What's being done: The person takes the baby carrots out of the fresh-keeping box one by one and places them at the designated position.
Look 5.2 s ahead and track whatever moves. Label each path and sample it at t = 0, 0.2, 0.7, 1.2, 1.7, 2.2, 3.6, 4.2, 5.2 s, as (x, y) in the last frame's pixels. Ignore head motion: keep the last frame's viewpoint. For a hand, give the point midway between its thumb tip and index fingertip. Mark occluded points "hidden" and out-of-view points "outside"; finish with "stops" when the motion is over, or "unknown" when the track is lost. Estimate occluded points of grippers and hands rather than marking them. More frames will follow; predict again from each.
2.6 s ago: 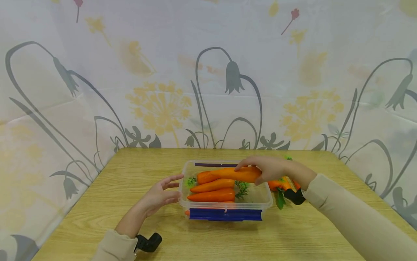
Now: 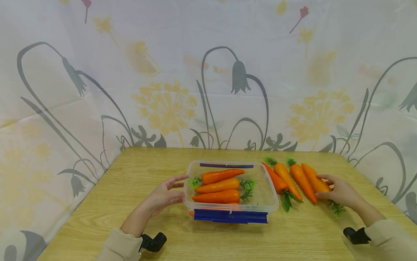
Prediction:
right hand: (315, 185) (313, 187) (313, 187) (309, 176) (300, 168) (288, 165) (245, 161) (235, 172) (223, 178)

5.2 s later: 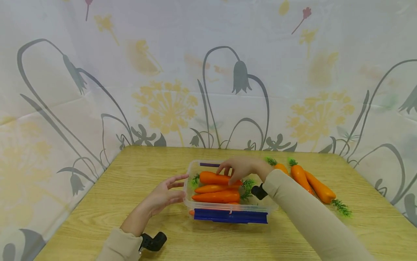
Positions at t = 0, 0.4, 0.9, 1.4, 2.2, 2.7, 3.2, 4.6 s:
dark orange toy carrot with green top: (218, 180) (225, 183) (222, 187) (232, 174) (257, 167) (271, 166) (287, 170) (326, 179)
right hand: (224, 178) (232, 181) (229, 185) (235, 174) (261, 168) (274, 169) (290, 173) (327, 181)

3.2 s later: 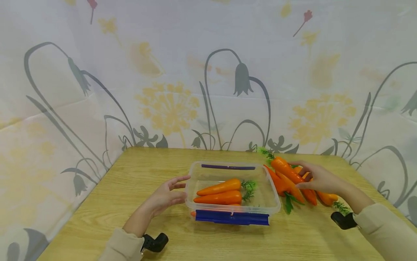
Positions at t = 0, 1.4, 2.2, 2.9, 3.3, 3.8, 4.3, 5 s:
dark orange toy carrot with green top: (288, 171) (327, 180) (323, 184) stops
right hand: (291, 175) (329, 183) (328, 188) (322, 177) (298, 171) (278, 166) (265, 162) (245, 166)

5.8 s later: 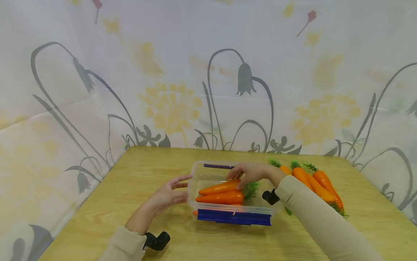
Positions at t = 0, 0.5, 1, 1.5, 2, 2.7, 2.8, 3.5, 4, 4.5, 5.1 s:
light orange toy carrot with green top: (224, 187) (222, 185) (222, 185) (224, 179) (229, 171) (246, 164) (250, 164) (281, 166) (306, 168) (327, 173) (344, 182)
right hand: (232, 183) (231, 184) (232, 184) (234, 179) (240, 171) (258, 166) (261, 165) (289, 170) (312, 174) (331, 180) (347, 188)

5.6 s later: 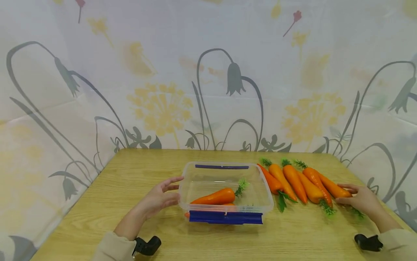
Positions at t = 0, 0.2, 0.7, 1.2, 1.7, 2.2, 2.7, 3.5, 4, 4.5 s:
right hand: (336, 190) (336, 192) (334, 182) (315, 172) (296, 165) (284, 161) (272, 158) (247, 160) (235, 169) (226, 182)

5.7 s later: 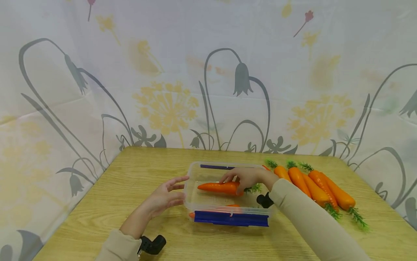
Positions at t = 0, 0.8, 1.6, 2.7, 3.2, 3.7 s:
dark orange toy carrot with green top: (223, 188) (234, 177) (261, 173) (298, 174) (322, 173) (340, 174)
right hand: (230, 188) (241, 178) (267, 176) (303, 178) (324, 178) (342, 180)

